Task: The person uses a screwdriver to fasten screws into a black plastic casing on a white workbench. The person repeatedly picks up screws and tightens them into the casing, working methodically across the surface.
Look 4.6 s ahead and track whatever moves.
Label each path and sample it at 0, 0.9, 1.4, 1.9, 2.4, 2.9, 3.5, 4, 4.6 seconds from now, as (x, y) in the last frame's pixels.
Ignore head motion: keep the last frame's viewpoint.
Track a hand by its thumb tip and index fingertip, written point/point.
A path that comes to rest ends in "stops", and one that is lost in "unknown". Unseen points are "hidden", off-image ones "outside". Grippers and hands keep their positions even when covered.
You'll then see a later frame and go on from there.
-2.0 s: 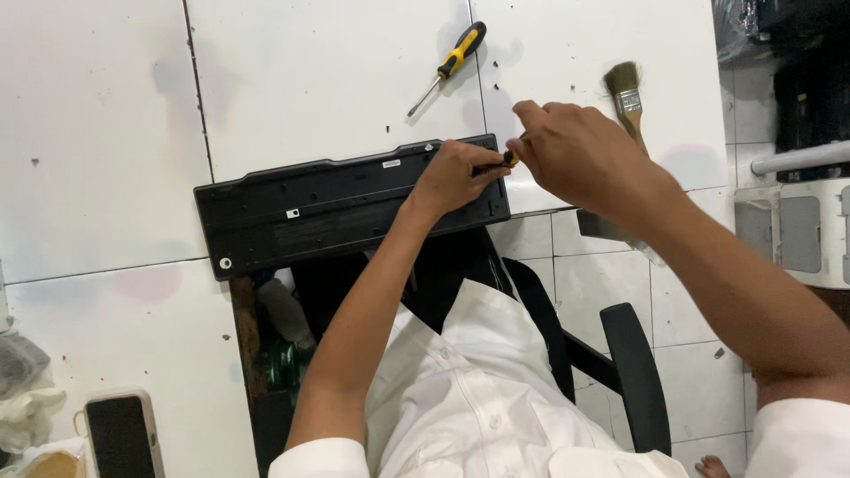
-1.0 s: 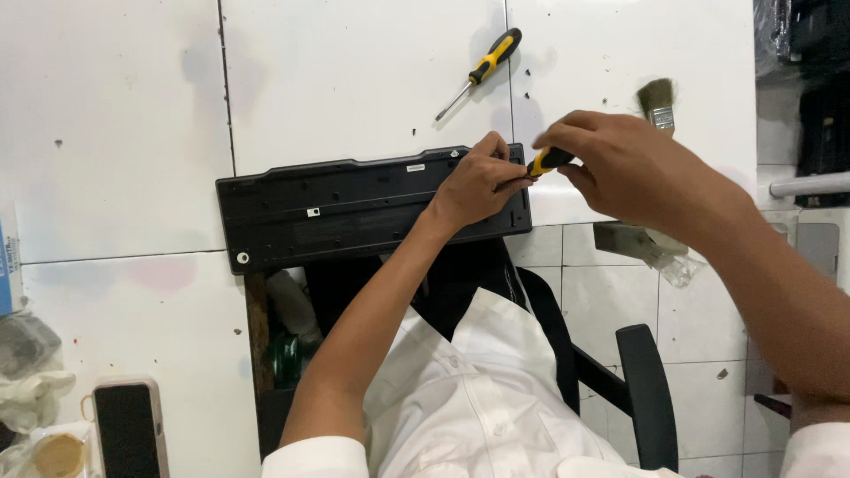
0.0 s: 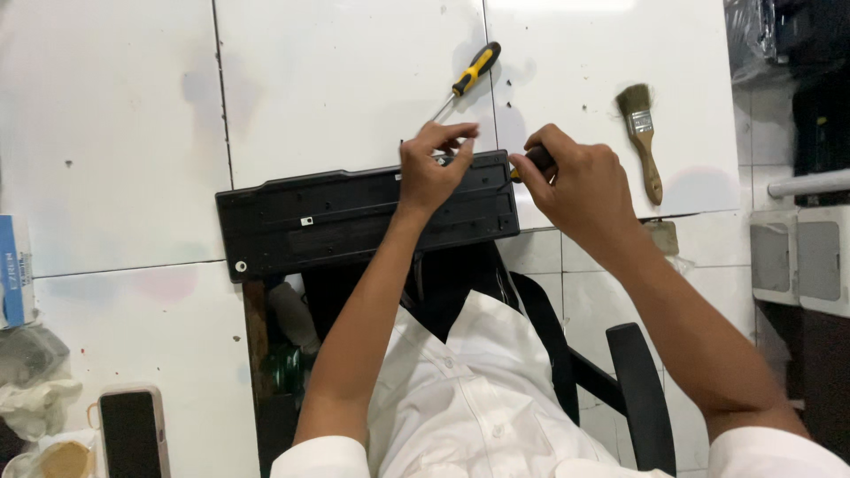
yellow and black screwdriver: (526, 166) (606, 167) (602, 201) (599, 210) (588, 212) (574, 214) (554, 211) (549, 212) (543, 212)
small dark screw: (401, 141) (460, 173) (492, 191) (490, 199) (492, 202) hidden hidden hidden hidden
left hand: (475, 141)/(477, 122) (418, 142)/(419, 139) (485, 201)/(480, 178) (485, 211)/(480, 184) (489, 212)/(487, 186) (511, 223)/(522, 198) (506, 225)/(519, 205) (500, 221)/(517, 199) (523, 224)/(524, 215)
right hand: (512, 159)/(531, 154) (620, 169)/(641, 153) (636, 206)/(650, 190) (628, 218)/(646, 201) (606, 224)/(623, 203) (594, 223)/(602, 204) (559, 226)/(557, 203) (553, 226)/(550, 203) (551, 223)/(541, 179)

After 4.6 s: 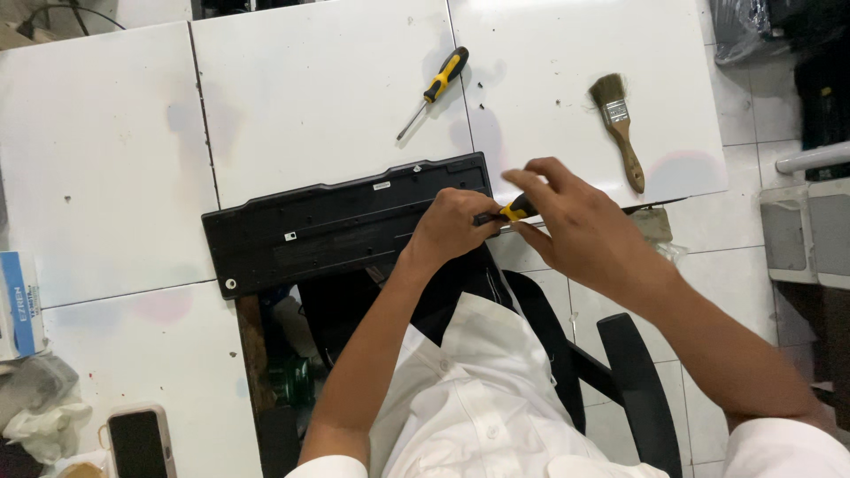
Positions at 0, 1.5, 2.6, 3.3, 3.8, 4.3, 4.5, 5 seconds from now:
yellow and black screwdriver: (513, 211) (489, 199) (497, 194) (501, 197) (487, 190) (464, 189) (464, 184) (502, 197)
left hand: (503, 224)/(504, 214) (480, 226)/(481, 188) (480, 222)/(481, 188) (480, 226)/(480, 190) (494, 203)/(495, 196) (493, 204)/(489, 206) (489, 204)/(491, 202) (499, 205)/(500, 200)
right hand: (522, 221)/(507, 179) (489, 191)/(499, 184) (496, 189)/(506, 181) (521, 210)/(522, 197) (479, 201)/(460, 164) (463, 179)/(513, 202) (460, 156)/(501, 195) (574, 145)/(548, 188)

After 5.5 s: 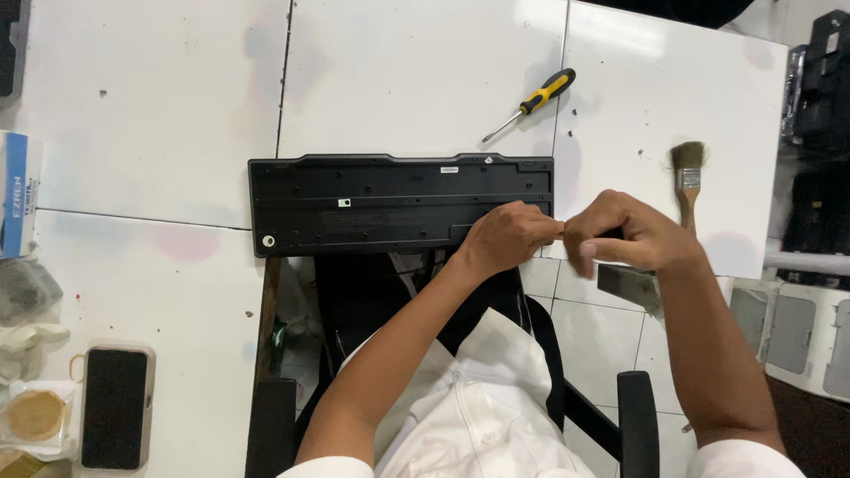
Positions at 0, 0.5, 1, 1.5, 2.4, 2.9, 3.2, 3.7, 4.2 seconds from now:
yellow and black screwdriver: (578, 231) (585, 233) (598, 235) (591, 223) (598, 234) (597, 238) (592, 236) (581, 230) (580, 235)
left hand: (554, 233)/(556, 237) (561, 237)/(562, 236) (549, 230)/(554, 230) (556, 234)/(564, 232) (564, 233)/(564, 227) (573, 239)/(582, 234) (569, 234)/(578, 227) (551, 231)/(563, 220) (563, 234)/(574, 222)
right hand: (572, 250)/(579, 282) (654, 204)/(619, 252) (591, 243)/(582, 244) (621, 186)/(619, 237) (589, 242)/(606, 263) (667, 214)/(625, 257) (622, 213)/(615, 185) (592, 189)/(596, 241) (618, 200)/(600, 217)

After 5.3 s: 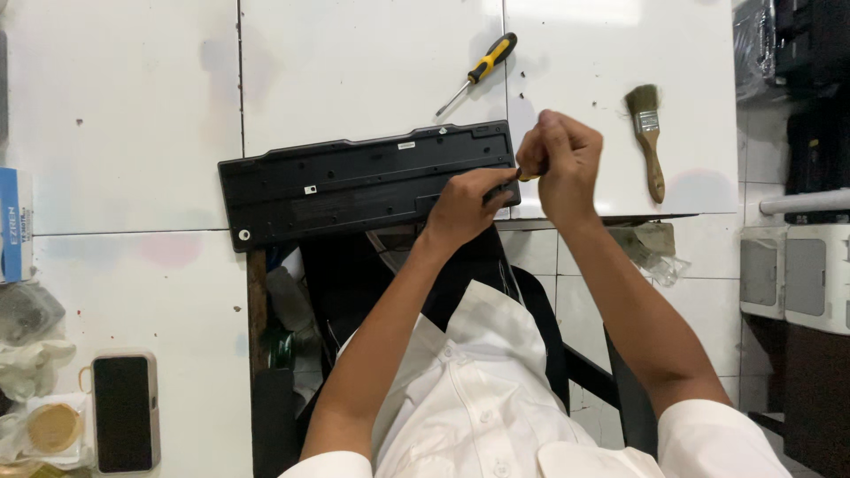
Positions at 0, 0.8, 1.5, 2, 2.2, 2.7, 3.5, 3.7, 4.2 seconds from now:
yellow and black screwdriver: (526, 173) (634, 189) (607, 180) (580, 189) (562, 196) (543, 201) (531, 201) (518, 197) (545, 196)
small dark screw: hidden hidden hidden (530, 195) (514, 210) (504, 221) (493, 227) (482, 224) (475, 216)
left hand: (512, 189)/(521, 174) (500, 209)/(503, 194) (507, 215)/(510, 212) (520, 217)/(522, 196) (510, 216)/(514, 206) (502, 222)/(504, 216) (488, 227)/(491, 224) (477, 222)/(479, 219) (471, 216)/(475, 211)
right hand: (546, 111)/(536, 158) (582, 189)/(576, 177) (567, 182)/(570, 176) (529, 201)/(538, 167) (510, 218)/(516, 179) (497, 233)/(503, 192) (540, 197)/(565, 175) (529, 184)/(537, 167) (561, 186)/(574, 174)

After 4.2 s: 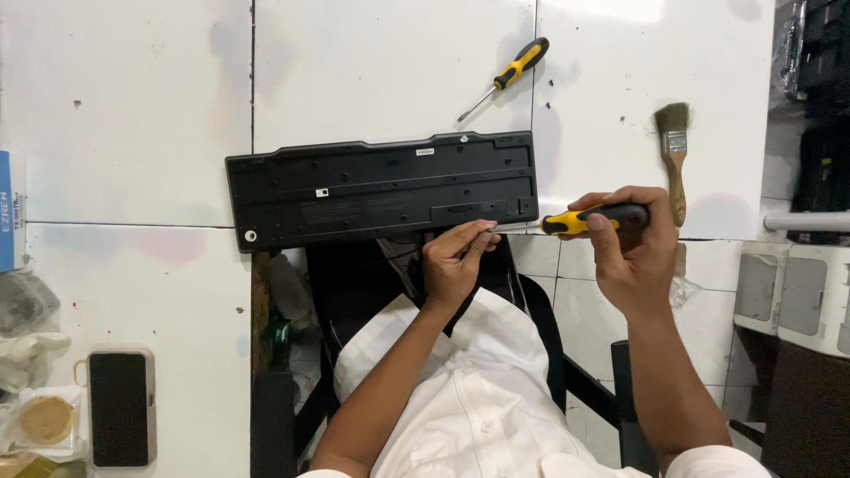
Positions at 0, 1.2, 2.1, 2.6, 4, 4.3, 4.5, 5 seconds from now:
yellow and black screwdriver: (575, 222) (541, 192) (506, 185) (504, 188) (496, 197) (492, 200) (493, 197) (502, 203)
small dark screw: (494, 230) (489, 207) hidden hidden hidden hidden hidden hidden
left hand: (490, 230)/(494, 225) (484, 211)/(486, 204) (465, 208)/(470, 202) (494, 214)/(499, 200) (477, 204)/(483, 196) (484, 205)/(489, 192) (482, 203)/(488, 194) (484, 206)/(494, 196)
right hand: (594, 214)/(608, 201) (529, 198)/(549, 175) (491, 195)/(499, 172) (487, 197)/(498, 175) (489, 189)/(498, 175) (495, 206)/(491, 190) (502, 207)/(491, 181) (517, 223)/(500, 182)

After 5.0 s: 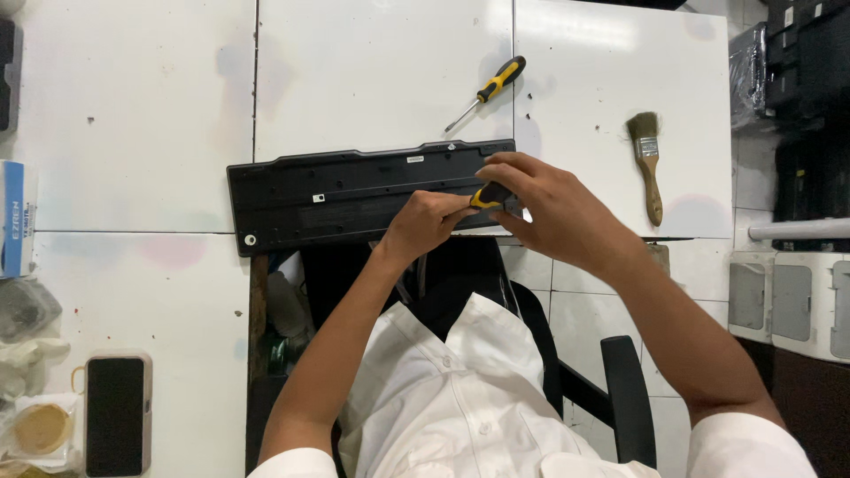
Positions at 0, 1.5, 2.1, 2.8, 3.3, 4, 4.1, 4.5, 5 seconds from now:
yellow and black screwdriver: (486, 198) (480, 195) (491, 189) (492, 193) (494, 199) (509, 203) stops
left hand: (472, 209)/(482, 199) (464, 214)/(469, 202) (472, 209)/(480, 195) (509, 202)/(500, 201) (512, 205)/(494, 211) (515, 213)/(498, 216) stops
right hand: (501, 216)/(483, 178) (488, 206)/(472, 177) (474, 202)/(486, 177) (512, 216)/(496, 189) (501, 216)/(491, 187) (515, 216)/(505, 189) (517, 217)/(507, 189) (515, 219)/(507, 192) (520, 223)/(507, 195)

